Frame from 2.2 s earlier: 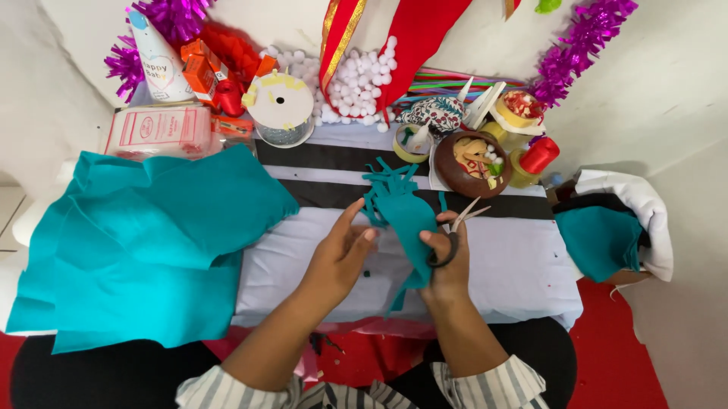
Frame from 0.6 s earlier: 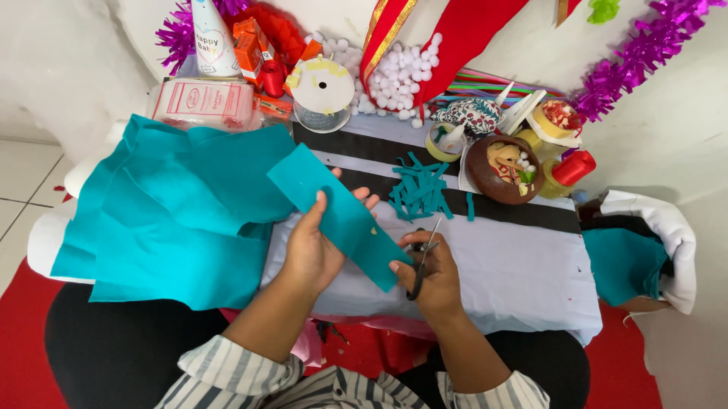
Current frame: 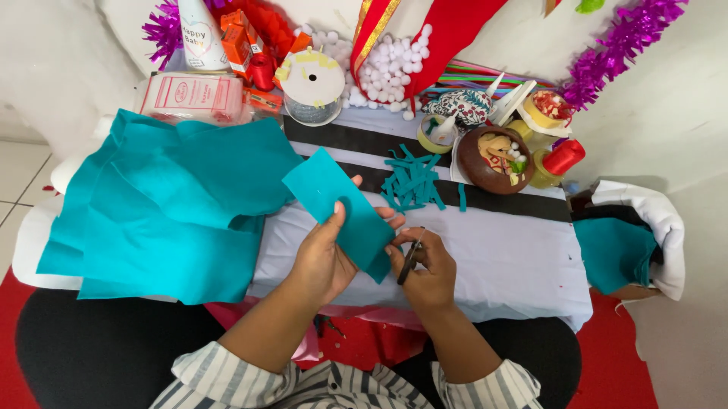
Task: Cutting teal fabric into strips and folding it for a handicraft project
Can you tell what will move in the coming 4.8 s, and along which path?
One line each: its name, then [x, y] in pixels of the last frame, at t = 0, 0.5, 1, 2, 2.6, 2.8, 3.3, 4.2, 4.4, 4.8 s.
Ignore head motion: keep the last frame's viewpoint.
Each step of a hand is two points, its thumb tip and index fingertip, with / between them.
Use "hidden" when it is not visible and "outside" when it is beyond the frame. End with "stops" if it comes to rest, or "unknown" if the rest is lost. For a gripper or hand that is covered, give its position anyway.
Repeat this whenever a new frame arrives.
long teal fabric piece: [345, 214] [351, 231] [339, 214] [347, 217] [341, 214] [342, 214] [346, 218] [344, 227] [349, 236] [350, 259]
black-handled scissors: [411, 257] [399, 256] [445, 244] [499, 217] [540, 184] [535, 183] [542, 209] [451, 236] [426, 246] [445, 220]
left hand: [340, 202]/[360, 180] [359, 234]/[380, 215] [326, 204]/[342, 178] [335, 212]/[353, 187] [331, 198]/[347, 185] [334, 199]/[350, 187] [339, 201]/[353, 189] [349, 224]/[359, 201] [353, 219]/[362, 221] [369, 250]/[390, 232]
right hand: [390, 247]/[407, 231] [388, 254]/[403, 231] [426, 232]/[442, 221] [471, 206]/[495, 205] [534, 184]/[547, 172] [530, 188]/[541, 170] [524, 205]/[548, 186] [425, 243]/[441, 224] [401, 259]/[411, 238] [416, 226]/[423, 209]

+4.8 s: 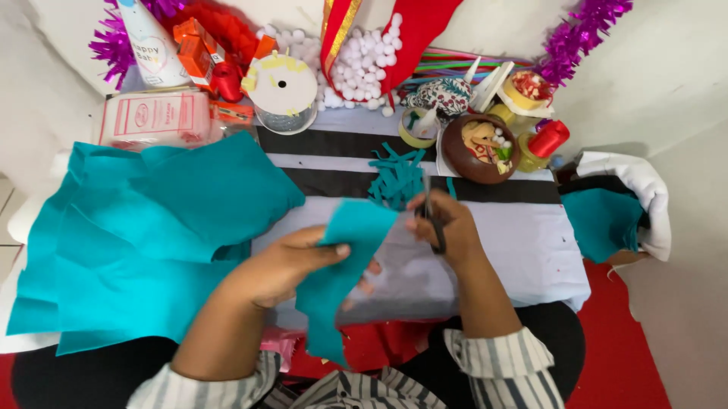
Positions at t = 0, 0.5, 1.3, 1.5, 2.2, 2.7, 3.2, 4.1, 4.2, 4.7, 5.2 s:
long teal fabric piece: [338, 273] [344, 250] [345, 257] [344, 257] [344, 255] [344, 258] [344, 261] [343, 259] [344, 259] [346, 266] [345, 267]
black-handled scissors: [432, 216] [411, 245] [413, 242] [414, 241] [413, 239] [416, 242] [414, 245] [409, 239] stops
left hand: [356, 261]/[376, 239] [360, 228]/[362, 229] [366, 230]/[369, 235] [366, 230]/[370, 236] [358, 211]/[366, 239] [366, 217]/[367, 243] [372, 230]/[369, 247] [372, 229]/[369, 247] [372, 228]/[369, 247] [376, 239]/[372, 254] [377, 235]/[373, 252]
right hand: [404, 225]/[408, 207] [395, 265]/[402, 249] [396, 261]/[404, 248] [397, 261]/[404, 249] [400, 258]/[404, 248] [399, 262]/[405, 250] [393, 263]/[405, 256] [394, 258]/[400, 247] [392, 258]/[399, 247] stops

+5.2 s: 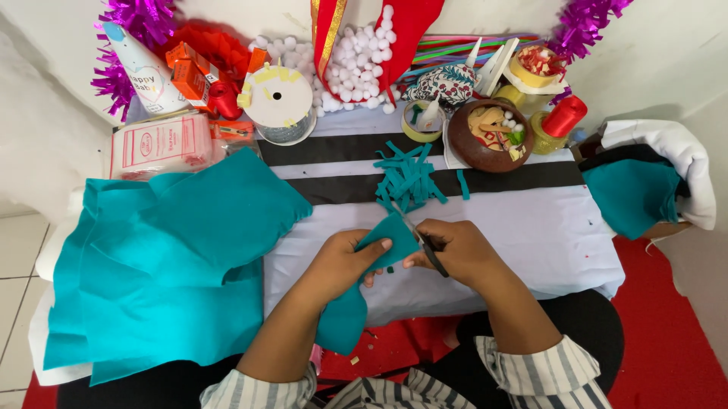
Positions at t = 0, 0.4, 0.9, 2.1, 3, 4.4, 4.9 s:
long teal fabric piece: [359, 277] [363, 266] [361, 262] stops
black-handled scissors: [423, 242] [435, 219] [456, 213] [451, 218] [418, 238] stops
left hand: [389, 242]/[387, 260] [386, 231]/[387, 251] [375, 238]/[388, 229] [374, 229]/[383, 237] stops
right hand: [404, 259]/[413, 245] [403, 234]/[413, 208] [428, 224]/[442, 197] [424, 228]/[437, 206] [413, 257]/[422, 218] [412, 259]/[409, 232] [411, 259]/[406, 231]

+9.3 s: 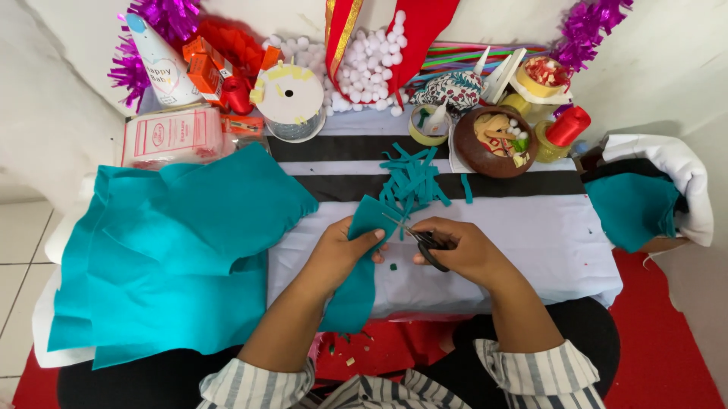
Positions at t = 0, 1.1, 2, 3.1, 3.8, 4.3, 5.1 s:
left hand: [384, 233]/[384, 234] [385, 225]/[389, 245] [389, 230]/[393, 251] [388, 228]/[385, 233] [386, 227]/[385, 234] [394, 237]/[393, 243] [369, 217]/[385, 215]

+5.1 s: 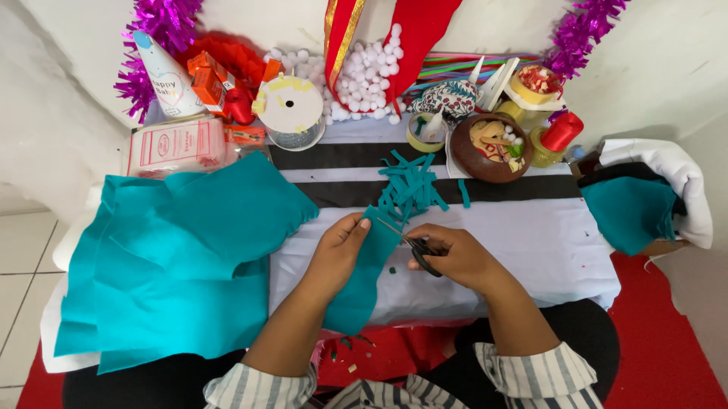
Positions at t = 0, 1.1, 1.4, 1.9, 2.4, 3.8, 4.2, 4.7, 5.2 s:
long teal fabric piece: [362, 268] [363, 271] [366, 274] [363, 277] [349, 297] [324, 316] [325, 312] [320, 313] [363, 321]
black-handled scissors: [414, 244] [414, 247] [414, 246] [412, 243] [450, 218] [460, 245] [457, 233] [460, 216] [431, 250]
pile of small teal strips: [411, 185] [411, 185] [411, 185] [411, 185] [411, 185] [411, 185] [411, 185] [418, 188] [420, 198]
left hand: [366, 222]/[383, 219] [371, 225]/[387, 223] [374, 227]/[389, 225] [374, 231]/[386, 232] [368, 223]/[379, 211] [366, 268]/[379, 250] [359, 264]/[372, 244] [354, 271]/[366, 263] [398, 276]/[406, 252]
right hand: [405, 263]/[403, 241] [404, 266]/[401, 242] [402, 263]/[399, 239] [406, 263]/[403, 240] [436, 223]/[435, 207] [447, 272]/[441, 243] [437, 238]/[440, 205] [462, 223]/[456, 203] [411, 278]/[419, 229]

